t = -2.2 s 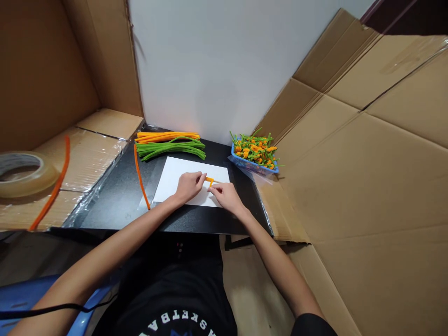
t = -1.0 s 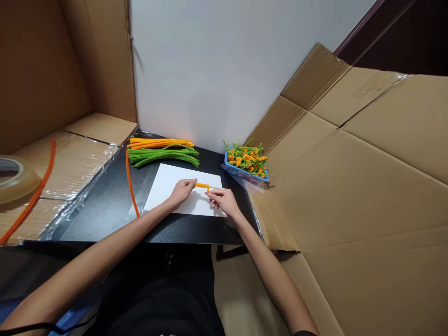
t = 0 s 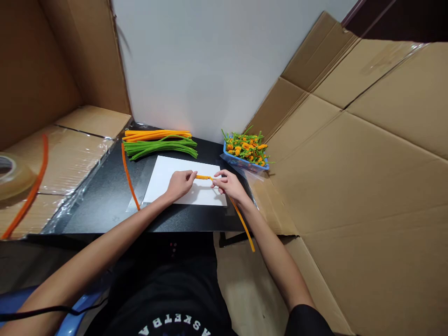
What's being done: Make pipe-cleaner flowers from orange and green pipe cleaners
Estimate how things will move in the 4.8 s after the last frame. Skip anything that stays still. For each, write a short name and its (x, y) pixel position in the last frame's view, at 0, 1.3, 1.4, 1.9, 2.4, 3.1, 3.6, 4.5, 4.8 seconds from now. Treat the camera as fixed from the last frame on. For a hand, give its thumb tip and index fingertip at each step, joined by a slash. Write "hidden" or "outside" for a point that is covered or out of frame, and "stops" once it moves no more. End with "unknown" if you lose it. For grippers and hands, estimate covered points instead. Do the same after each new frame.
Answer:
orange pipe cleaner: (205, 177) (210, 187) (209, 184) (205, 178) (206, 178) (207, 177) (210, 175) (210, 178) (210, 180)
thin wooden stick: (212, 178) (216, 188) (215, 185) (212, 180) (215, 177) (216, 174) (217, 172) (216, 178) (216, 180)
left hand: (197, 173)/(190, 183) (203, 182)/(195, 191) (202, 180)/(195, 189) (196, 171)/(189, 183) (199, 175)/(189, 182) (197, 181)/(188, 183) (202, 178)/(200, 165) (200, 178)/(200, 177) (201, 183)/(205, 179)
right hand: (211, 181)/(213, 180) (215, 187)/(216, 189) (215, 183)/(214, 185) (212, 183)/(210, 182) (214, 182)/(216, 177) (214, 178)/(216, 174) (214, 175)/(216, 171) (214, 181)/(215, 177) (212, 183)/(212, 179)

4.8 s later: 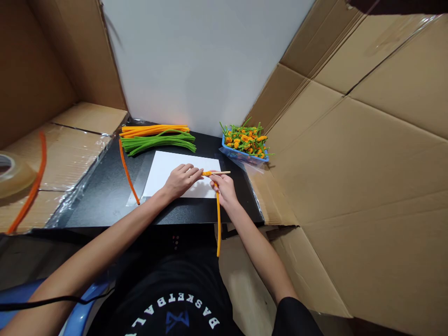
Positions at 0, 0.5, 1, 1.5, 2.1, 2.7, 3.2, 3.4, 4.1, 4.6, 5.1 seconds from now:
orange pipe cleaner: (209, 174) (202, 174) (203, 188) (205, 183) (201, 180) (194, 167) (195, 168) (201, 173) (200, 174) (199, 165) (200, 168)
thin wooden stick: (214, 173) (208, 170) (212, 192) (209, 184) (208, 180) (200, 167) (200, 169) (204, 179) (204, 173) (202, 162) (203, 166)
left hand: (200, 177)/(204, 172) (197, 175)/(198, 177) (207, 192)/(200, 196) (198, 186)/(198, 185) (204, 180)/(198, 188) (192, 169)/(188, 169) (194, 165)/(189, 176) (199, 176)/(192, 179) (200, 170)/(191, 181) (197, 161)/(193, 173) (197, 167)/(190, 171)
right hand: (210, 176)/(210, 172) (200, 174)/(201, 172) (207, 189)/(209, 193) (208, 185)/(206, 189) (204, 183)/(204, 186) (196, 166)/(196, 170) (196, 168)/(198, 174) (201, 169)/(204, 174) (203, 171)/(204, 175) (199, 172)/(199, 177) (198, 171)/(198, 176)

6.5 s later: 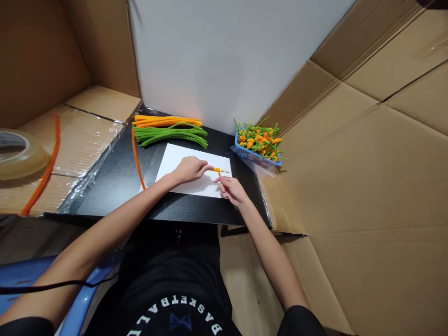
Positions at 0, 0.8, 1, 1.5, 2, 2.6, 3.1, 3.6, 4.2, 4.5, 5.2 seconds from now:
orange pipe cleaner: (217, 170) (219, 167) (217, 185) (219, 165) (215, 184) (214, 163) (207, 159) stops
thin wooden stick: (220, 171) (223, 166) (222, 187) (224, 164) (219, 182) (217, 160) hidden hidden hidden hidden hidden
left hand: (211, 166)/(202, 172) (216, 164)/(204, 176) (214, 179)/(201, 184) (216, 164)/(205, 177) (218, 186)/(201, 189) (213, 162)/(201, 175) (202, 160)/(197, 160) (201, 160)/(200, 163) stops
right hand: (218, 177)/(215, 183) (223, 170)/(222, 178) (220, 181)/(228, 186) (224, 163)/(218, 171) (225, 182)/(223, 181) (220, 158)/(218, 158) (214, 157)/(210, 160) stops

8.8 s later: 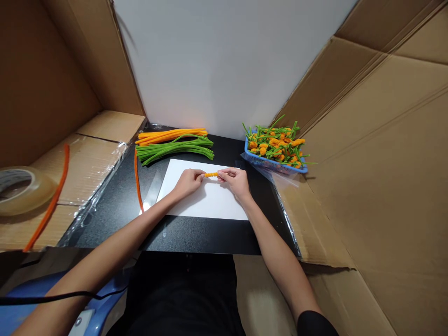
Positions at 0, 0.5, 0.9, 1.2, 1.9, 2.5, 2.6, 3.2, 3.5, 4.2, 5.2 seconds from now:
thin wooden stick: hidden hidden hidden hidden hidden hidden hidden hidden (213, 175) (217, 175) (228, 172)
left hand: (204, 175)/(207, 177) (206, 174)/(208, 168) (199, 173)/(200, 172) (202, 176)/(205, 174) (200, 178)/(200, 180) (207, 184)/(205, 187) (207, 184)/(206, 187) (204, 182)/(208, 184) (200, 175)/(203, 173) (207, 178)/(203, 176) (203, 179)/(201, 178)
right hand: (217, 172)/(218, 172) (219, 170)/(220, 171) (225, 168)/(226, 171) (227, 168)/(228, 172) (218, 176)/(220, 179) (209, 183)/(211, 186) (208, 184)/(211, 186) (207, 180)/(210, 183) (213, 175)/(213, 176) (223, 174)/(223, 181) (197, 134)/(198, 134)

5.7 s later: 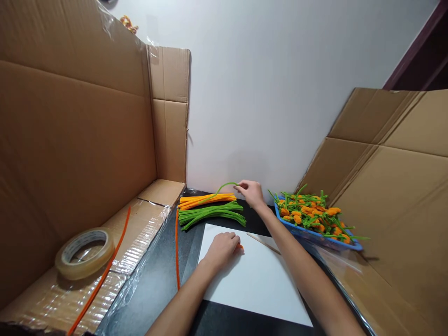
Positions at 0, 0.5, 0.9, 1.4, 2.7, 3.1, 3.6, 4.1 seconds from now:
orange pipe cleaner: (240, 247) (237, 241) (240, 244) (247, 246) (251, 256) stops
green pipe cleaner: (225, 185) (280, 270) (313, 280) (307, 264) (305, 277) (293, 257) (286, 252) (285, 250)
left hand: (242, 251)/(238, 248) (238, 243)/(236, 243) (241, 247)/(240, 246) (250, 251)/(247, 248) (248, 261)/(243, 261) (252, 261)/(246, 259) stops
right hand: (234, 187)/(235, 189) (301, 271)/(298, 267) (265, 279)/(262, 275) (265, 252)/(260, 252) (260, 259)/(256, 261) (261, 259)/(256, 259) (261, 259)/(254, 259) (262, 258)/(257, 264)

